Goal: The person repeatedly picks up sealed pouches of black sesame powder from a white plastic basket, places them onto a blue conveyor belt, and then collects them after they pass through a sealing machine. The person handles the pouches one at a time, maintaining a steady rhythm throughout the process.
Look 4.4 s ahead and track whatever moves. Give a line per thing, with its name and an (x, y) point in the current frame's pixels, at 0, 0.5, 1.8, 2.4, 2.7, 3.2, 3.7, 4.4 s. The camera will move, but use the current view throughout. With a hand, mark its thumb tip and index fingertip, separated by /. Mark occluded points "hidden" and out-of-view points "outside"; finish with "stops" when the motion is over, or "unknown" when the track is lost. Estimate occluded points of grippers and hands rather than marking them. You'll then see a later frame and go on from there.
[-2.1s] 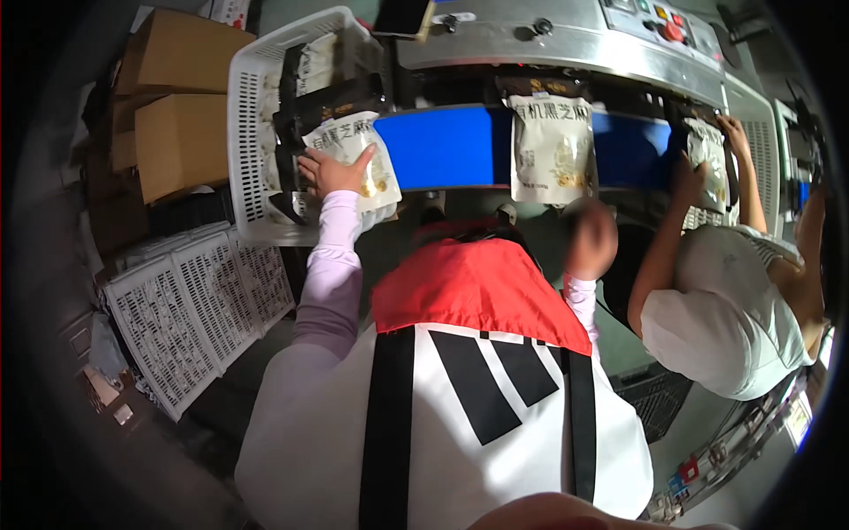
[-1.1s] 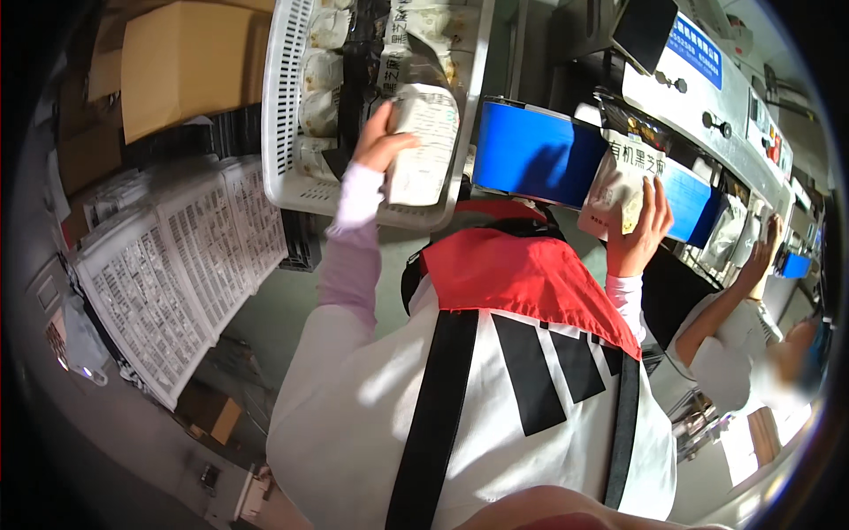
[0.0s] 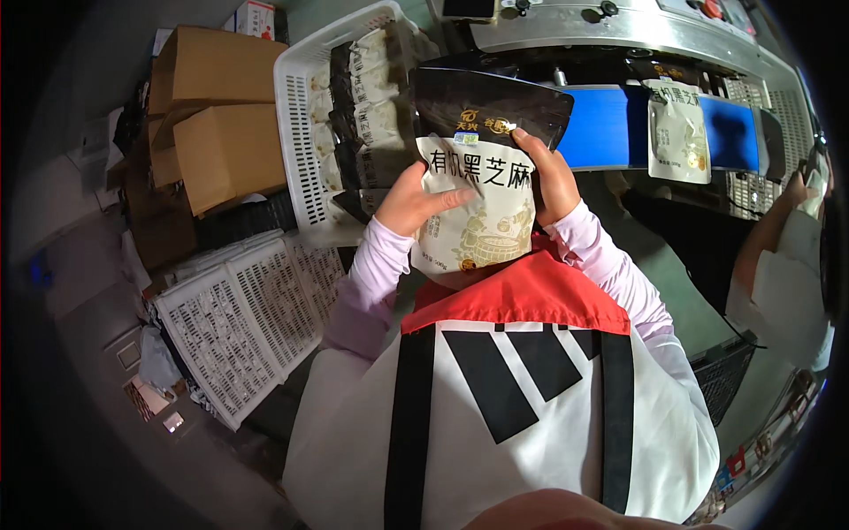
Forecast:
black and white sesame powder pouch: (480, 172) (335, 108) (350, 32) hidden hidden hidden hidden hidden
black and white sesame powder pouch: (510, 135) (475, 119) (437, 109) (363, 48) (361, 33) outside stops
black and white sesame powder pouch: (677, 126) (677, 126) (677, 126) (641, 112) (618, 97) (574, 116) (532, 111) (571, 80)
black and white sesame powder pouch: hidden (791, 135) (791, 135) (791, 135) (791, 135) (786, 132) (758, 123) (718, 104)
left hand: (467, 192)/(466, 160) (335, 117)/(336, 92) (443, 117)/(420, 121) (408, 53)/(387, 31) (393, 50)/(368, 35) (533, 98)/(524, 95) (504, 87)/(491, 83) (540, 87)/(510, 51)
right hand: (520, 132)/(499, 138) (483, 170)/(474, 124) (566, 146)/(554, 104) (622, 158)/(640, 102) (601, 148)/(620, 95) unknown

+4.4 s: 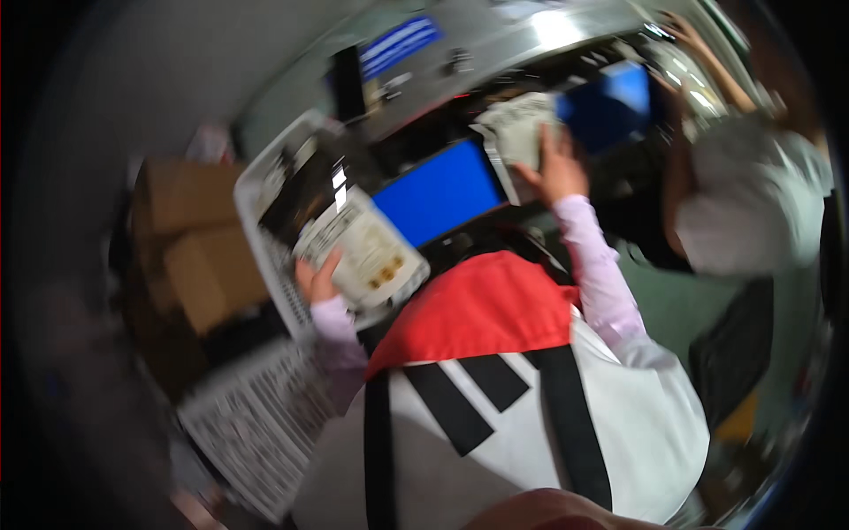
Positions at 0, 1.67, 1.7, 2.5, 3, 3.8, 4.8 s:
black and white sesame powder pouch: (352, 238) (286, 193) (299, 207) stops
black and white sesame powder pouch: (520, 143) (476, 159) (474, 161) (440, 173) (423, 183) (355, 250) (322, 253)
left hand: (338, 252)/(316, 233) (338, 196)/(317, 194) (343, 191)/(325, 191) (439, 174)/(395, 173) (420, 182)/(389, 186) (345, 245)/(339, 227) (374, 200)/(355, 202)
right hand: (520, 164)/(544, 122) (486, 183)/(499, 140) (486, 185)/(499, 142) (537, 180)/(535, 167) (529, 180)/(526, 171) (499, 197)/(497, 188) (526, 172)/(516, 163)

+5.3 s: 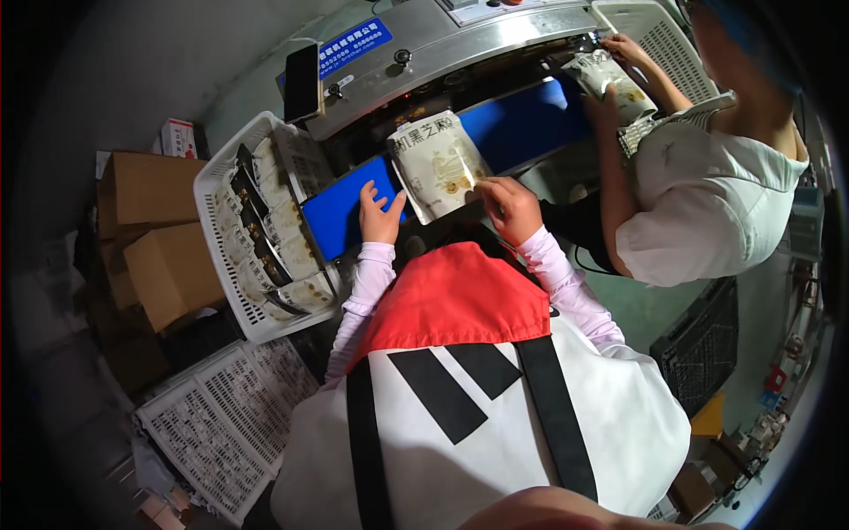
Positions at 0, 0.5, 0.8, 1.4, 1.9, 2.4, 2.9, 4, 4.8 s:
black and white sesame powder pouch: (438, 162) (413, 179) (392, 190) (369, 205) (355, 212) (332, 217) (295, 236) (273, 303) (273, 303)
black and white sesame powder pouch: (608, 86) (608, 86) (608, 86) (608, 86) (608, 86) (608, 86) (608, 86) (608, 86) (352, 207)
left hand: (403, 195)/(371, 182) (403, 194)/(364, 187) (398, 198)/(357, 193) (374, 205)/(338, 201) (348, 213)/(321, 211) (327, 220)/(317, 221) (274, 234)/(282, 236) (295, 236)/(274, 243) (364, 192)/(322, 191)
right hand: (487, 199)/(482, 186) (491, 202)/(483, 188) (475, 200)/(467, 188) (437, 216)/(431, 195) (413, 231)/(408, 206) (382, 238)/(378, 211) (337, 289)/(327, 251) (365, 271)/(353, 260) (476, 210)/(472, 200)

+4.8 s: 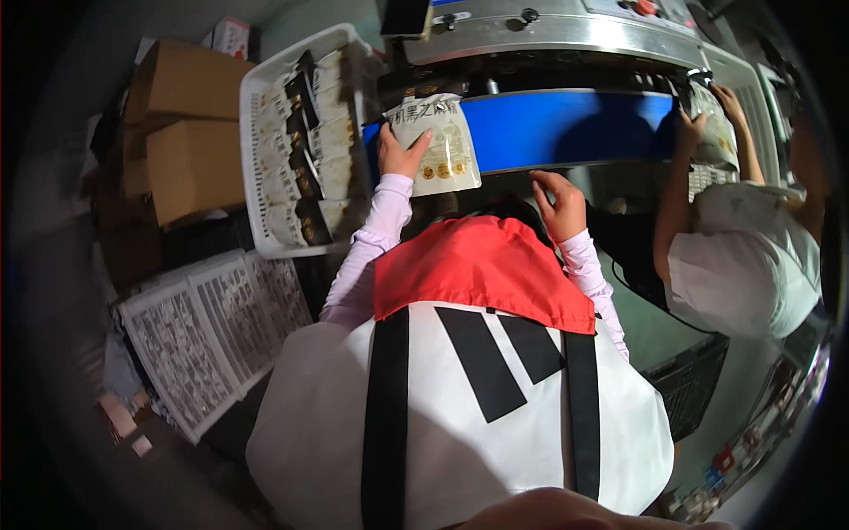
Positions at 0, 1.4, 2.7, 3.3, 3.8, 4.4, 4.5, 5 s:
black and white sesame powder pouch: (435, 139) (333, 149) (353, 51) stops
black and white sesame powder pouch: (712, 130) (712, 130) (712, 130) (566, 120) (551, 118) (515, 121) (504, 119) (477, 130)
left hand: (430, 134)/(386, 122) (324, 163)/(305, 150) (354, 124)/(355, 123) (517, 138)/(488, 122) (492, 135)/(457, 129) (453, 127)/(417, 134) (447, 123)/(414, 131) (451, 130)/(411, 137)
right hand: (537, 186)/(535, 175) (385, 192)/(387, 155) (528, 196)/(533, 182) (584, 221)/(584, 208) (600, 216)/(597, 205) (608, 218)/(604, 205) (633, 198)/(628, 188) (588, 205)/(583, 200)

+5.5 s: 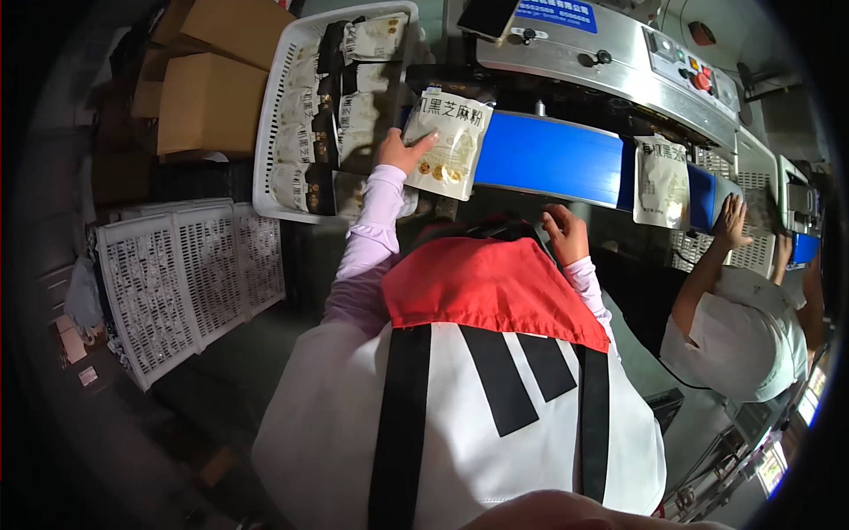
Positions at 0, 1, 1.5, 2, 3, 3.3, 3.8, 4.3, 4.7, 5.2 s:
black and white sesame powder pouch: (447, 139) (388, 125) (378, 81) (470, 49) stops
black and white sesame powder pouch: (661, 180) (661, 180) (661, 180) (661, 180) (533, 140) (543, 145) (537, 147) (552, 151) (577, 148) (569, 148)
left hand: (437, 139)/(398, 133) (369, 140)/(375, 133) (379, 83)/(376, 93) (408, 129)/(395, 119) (530, 151)/(483, 115) (525, 148)/(478, 116) (514, 147)/(461, 113) (508, 151)/(449, 113) (529, 151)/(455, 109) (518, 152)/(485, 140)
right hand: (545, 215)/(545, 210) (482, 200)/(486, 194) (492, 219)/(496, 212) (548, 210)/(548, 199) (553, 216)/(559, 180) (557, 229)/(557, 192) (565, 234)/(558, 207) (571, 230)/(563, 207) (604, 241)/(598, 217) (585, 225)/(583, 174)

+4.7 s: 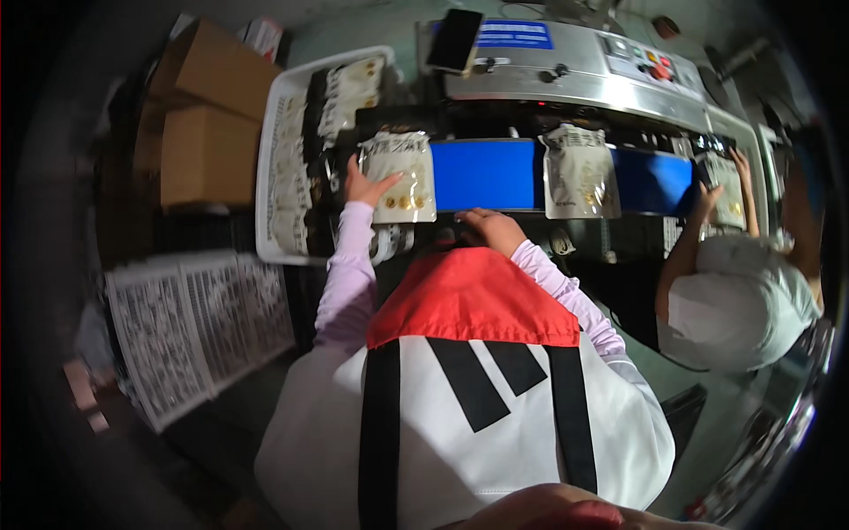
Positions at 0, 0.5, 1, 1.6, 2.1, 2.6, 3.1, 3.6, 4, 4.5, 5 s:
black and white sesame powder pouch: (398, 170) (380, 171) (350, 155) (327, 132) (397, 145) (415, 116) stops
black and white sesame powder pouch: (580, 172) (580, 172) (580, 172) (580, 172) (580, 172) (580, 172) (501, 155) (467, 153) (417, 177) (412, 165) (427, 142)
black and white sesame powder pouch: (720, 185) (720, 185) (720, 185) (720, 185) (720, 185) (720, 185) (694, 175) (675, 174) (664, 176) (640, 170) (612, 164)
left hand: (400, 176)/(353, 156) (397, 178)/(383, 173) (383, 192)/(361, 175) (361, 203)/(337, 182) (392, 167)/(399, 175) (415, 161)/(412, 166) (497, 161)/(436, 128) (449, 157)/(411, 144) (391, 191)/(369, 201) (432, 177)/(407, 152) (443, 154)/(417, 136)
right hand: (468, 239)/(460, 218) (447, 226)/(439, 185) (441, 227)/(434, 181) (435, 231)/(416, 181) (484, 225)/(469, 172) (566, 228)/(563, 209) (689, 210)/(697, 189) (685, 189)/(700, 174) (676, 190)/(692, 176) (653, 189)/(672, 173) (628, 197)/(646, 177)

